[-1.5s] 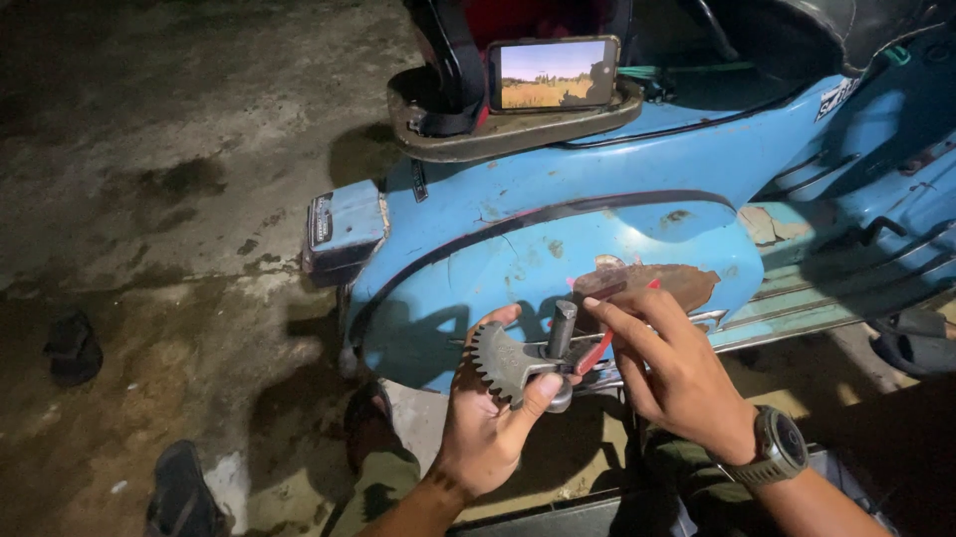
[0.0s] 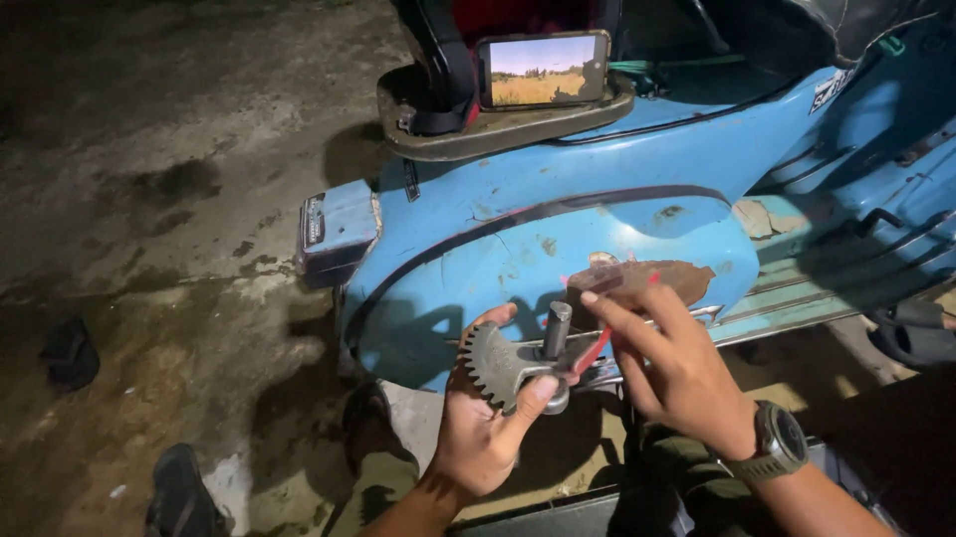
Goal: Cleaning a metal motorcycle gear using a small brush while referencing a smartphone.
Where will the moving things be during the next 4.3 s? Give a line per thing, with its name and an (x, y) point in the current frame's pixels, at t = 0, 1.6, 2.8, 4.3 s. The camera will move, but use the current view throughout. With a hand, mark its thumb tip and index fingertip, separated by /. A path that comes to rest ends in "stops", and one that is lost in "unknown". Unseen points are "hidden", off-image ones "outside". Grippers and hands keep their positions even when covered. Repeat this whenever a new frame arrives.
metal toothed sector gear with shaft: (518, 364) (599, 278) hidden hidden
red toothbrush: (606, 336) hidden (570, 391) hidden
left hand: (544, 380)/(515, 313) (591, 302)/(576, 240) (629, 372)/(635, 371) (526, 529)/(524, 518)

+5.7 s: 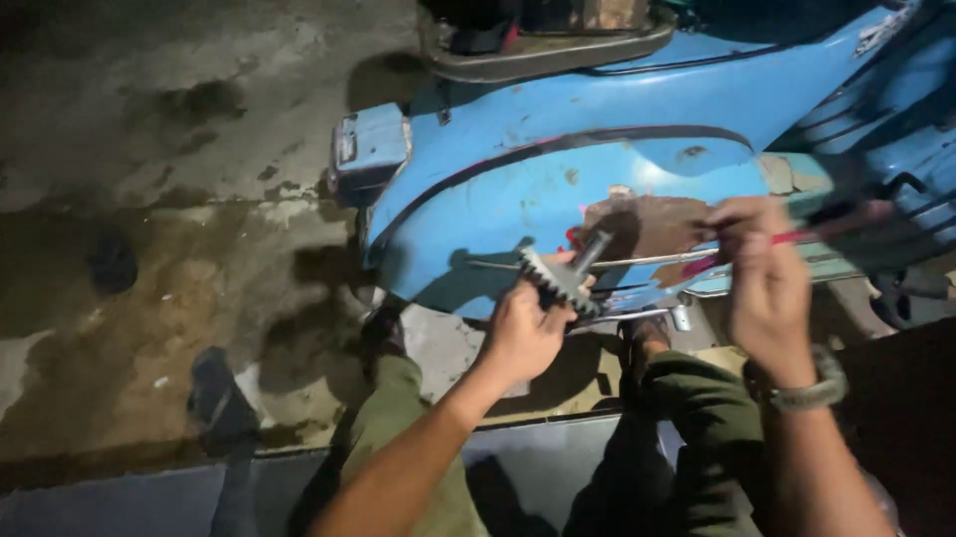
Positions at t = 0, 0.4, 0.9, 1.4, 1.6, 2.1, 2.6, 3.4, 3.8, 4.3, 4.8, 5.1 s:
metal toothed sector gear with shaft: (565, 280) (546, 246) (554, 244) (567, 240) (575, 238) (577, 233) (585, 241) stops
red toothbrush: (769, 240) (675, 226) (642, 242) (655, 242) (661, 234) (660, 238) (648, 248) (663, 240) (668, 237) (659, 243) (670, 236) (674, 236)
left hand: (565, 303)/(574, 261) (572, 262)/(572, 228) (577, 262)/(578, 254) (591, 258)/(597, 259) (599, 254)/(608, 252) (603, 250)/(608, 228) (604, 260)/(604, 239) (609, 263)/(611, 242) (610, 263)/(608, 239) (601, 264)/(583, 225) (601, 256)/(569, 193) (602, 259)/(576, 196)
right hand: (757, 238)/(721, 243) (690, 241)/(663, 228) (648, 242)/(641, 247) (664, 240)/(656, 242) (674, 236)/(667, 232) (671, 245)/(672, 217) (663, 247)/(646, 227) (678, 241)/(650, 219) (681, 240)/(651, 214) (672, 245)/(648, 222) (683, 238)/(652, 214) (685, 238)/(652, 214)

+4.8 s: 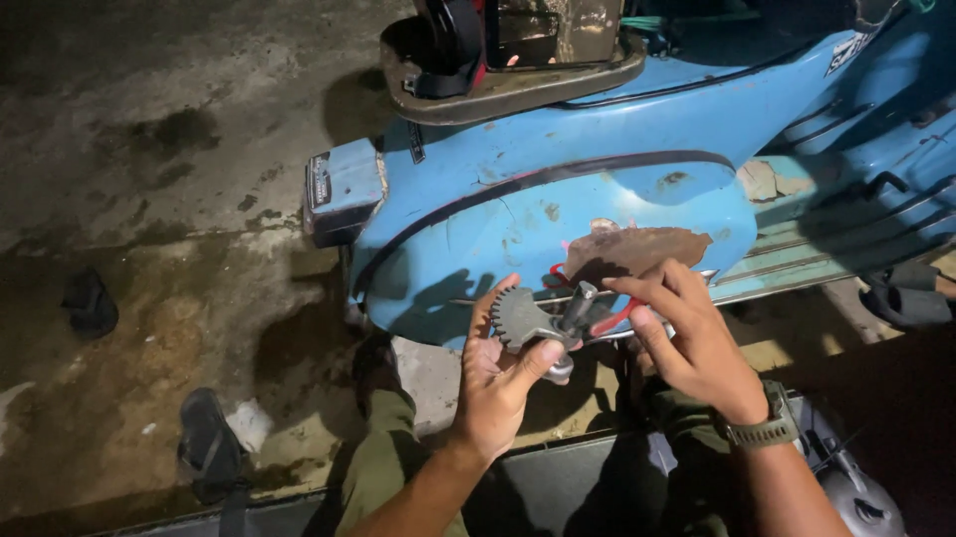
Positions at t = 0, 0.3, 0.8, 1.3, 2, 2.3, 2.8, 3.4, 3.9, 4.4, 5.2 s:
red toothbrush: (624, 312) (627, 312) (616, 327) (627, 317) (628, 318) (627, 319) (619, 333) (617, 324) (630, 311) (621, 322) (628, 313)
left hand: (555, 344)/(517, 279) (556, 348)/(524, 282) (555, 349)/(526, 284) (561, 349)/(534, 285) (557, 350)/(533, 284) (557, 349)/(535, 283) (556, 353)/(531, 288) (548, 354)/(522, 299) (547, 353)/(523, 300) (548, 349)/(537, 295) (544, 348)/(531, 295)
right hand: (635, 316)/(604, 288) (637, 317)/(605, 288) (631, 327)/(600, 296) (640, 320)/(607, 286) (636, 323)/(604, 286) (636, 324)/(603, 285) (631, 333)/(600, 295) (630, 322)/(636, 311) (642, 311)/(644, 303) (633, 322)/(638, 310) (634, 316)/(636, 305)

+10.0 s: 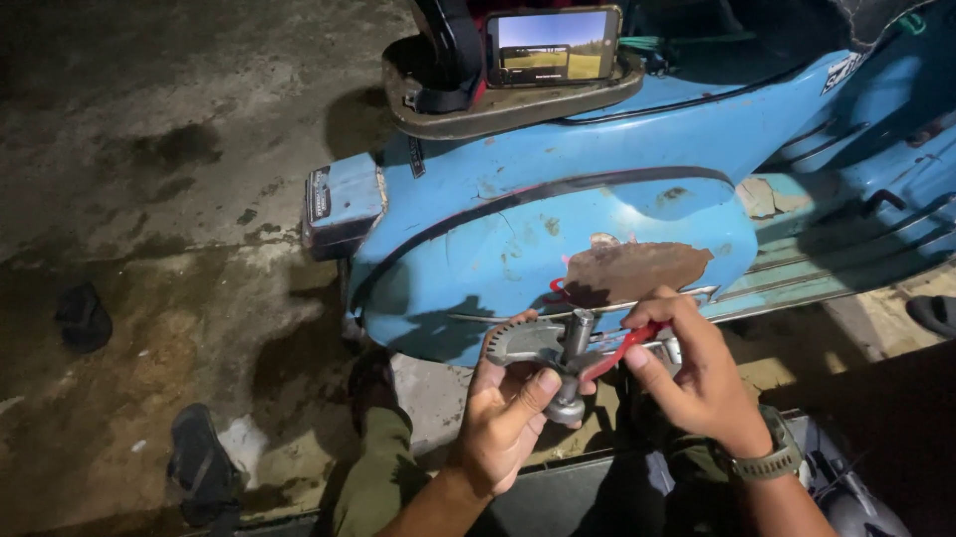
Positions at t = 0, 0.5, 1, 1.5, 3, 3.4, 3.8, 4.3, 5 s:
red toothbrush: (626, 343) (637, 330) (619, 345) (637, 326) (616, 349) (610, 351) (611, 347) (622, 338) (611, 351)
left hand: (551, 376)/(537, 318) (551, 378)/(536, 323) (547, 375)/(535, 324) (554, 381)/(533, 324) (550, 382)/(501, 301) (549, 377)/(500, 299) (545, 377)/(491, 296) stops
right hand: (634, 346)/(630, 328) (645, 333)/(641, 324) (631, 344)/(633, 341) (646, 329)/(643, 329) (630, 348)/(618, 342) (618, 353)/(617, 351) (623, 350)/(623, 352) (631, 343)/(625, 346) (620, 352)/(606, 362)

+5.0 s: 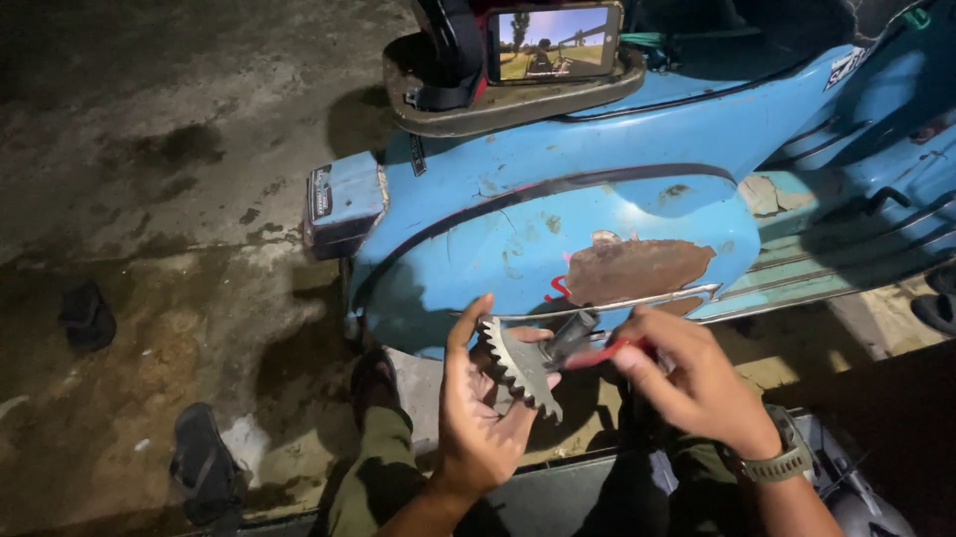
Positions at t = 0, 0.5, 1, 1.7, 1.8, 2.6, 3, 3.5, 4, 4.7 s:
red toothbrush: (612, 349) (614, 349) (614, 349) (602, 361) (608, 352) (623, 333) (638, 321) (601, 355) (616, 330) (604, 343)
left hand: (548, 383)/(490, 299) (554, 384)/(494, 299) (544, 392)/(504, 319) (543, 393)/(507, 324) (538, 392)/(508, 324) (541, 383)/(510, 327) (540, 380)/(512, 328) (536, 382)/(511, 327) (541, 379)/(509, 326) (546, 379)/(504, 323)
right hand: (621, 349)/(607, 360) (623, 352)/(617, 355) (624, 348)/(621, 360) (614, 361)/(612, 363) (619, 356)/(615, 358) (633, 339)/(630, 348) (646, 329)/(638, 341) (615, 354)/(616, 361) (622, 339)/(621, 344) (616, 347)/(620, 353)

